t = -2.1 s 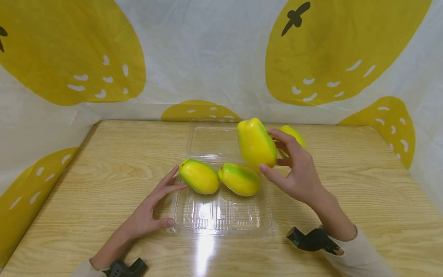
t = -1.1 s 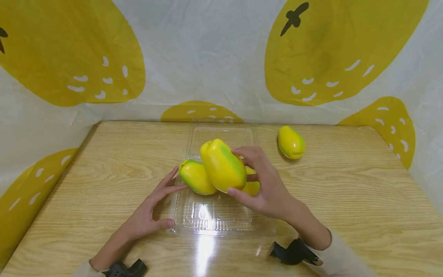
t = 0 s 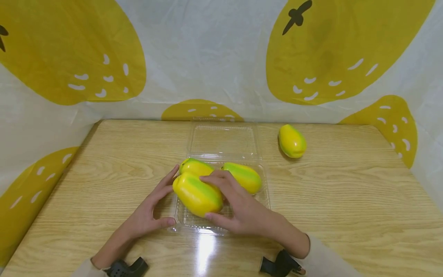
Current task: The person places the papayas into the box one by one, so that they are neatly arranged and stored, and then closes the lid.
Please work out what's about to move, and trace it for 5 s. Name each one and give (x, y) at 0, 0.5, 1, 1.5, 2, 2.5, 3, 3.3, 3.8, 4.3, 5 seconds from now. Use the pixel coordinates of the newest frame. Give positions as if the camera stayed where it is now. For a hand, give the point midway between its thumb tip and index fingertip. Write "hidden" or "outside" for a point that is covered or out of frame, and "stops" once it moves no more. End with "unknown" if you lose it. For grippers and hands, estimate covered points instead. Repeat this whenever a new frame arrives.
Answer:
yellow-green papaya: (198, 195) (195, 201) (193, 204) (196, 204) (198, 205) stops
right hand: (208, 199) (203, 207) (202, 209) (203, 210) (204, 212) (204, 210) (206, 205) (206, 206) (208, 204) (228, 179) (275, 139)

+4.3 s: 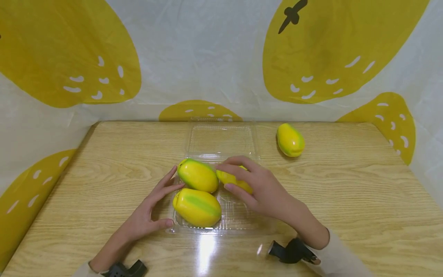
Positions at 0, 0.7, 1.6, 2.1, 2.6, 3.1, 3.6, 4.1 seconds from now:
right hand: (226, 180) (273, 139) (306, 127) (301, 133) (298, 134) (299, 137) stops

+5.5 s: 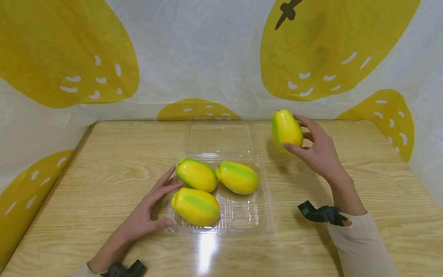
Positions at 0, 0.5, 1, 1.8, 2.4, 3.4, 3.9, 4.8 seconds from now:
yellow-green papaya: (287, 132) (278, 134) (268, 141) (250, 170) (242, 196) (240, 207) stops
right hand: (294, 131) (287, 135) (279, 141) (262, 169) (254, 195) (249, 207) (251, 212) (245, 208)

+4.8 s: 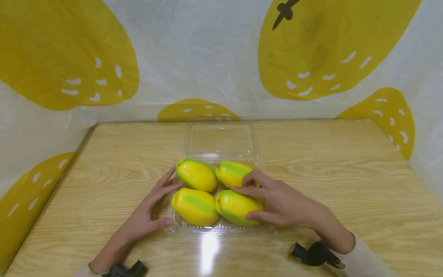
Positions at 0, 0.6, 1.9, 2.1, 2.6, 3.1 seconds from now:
left hand: (182, 203) (181, 203) (160, 150) (162, 141) (172, 133) unknown
right hand: (244, 206) (247, 205) (271, 139) (273, 133) (268, 134) (262, 135)

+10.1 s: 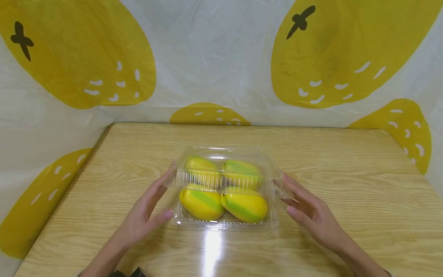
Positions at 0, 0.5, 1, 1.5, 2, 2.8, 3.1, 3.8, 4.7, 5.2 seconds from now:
right hand: (292, 195) (289, 201) (285, 205) (284, 205) unknown

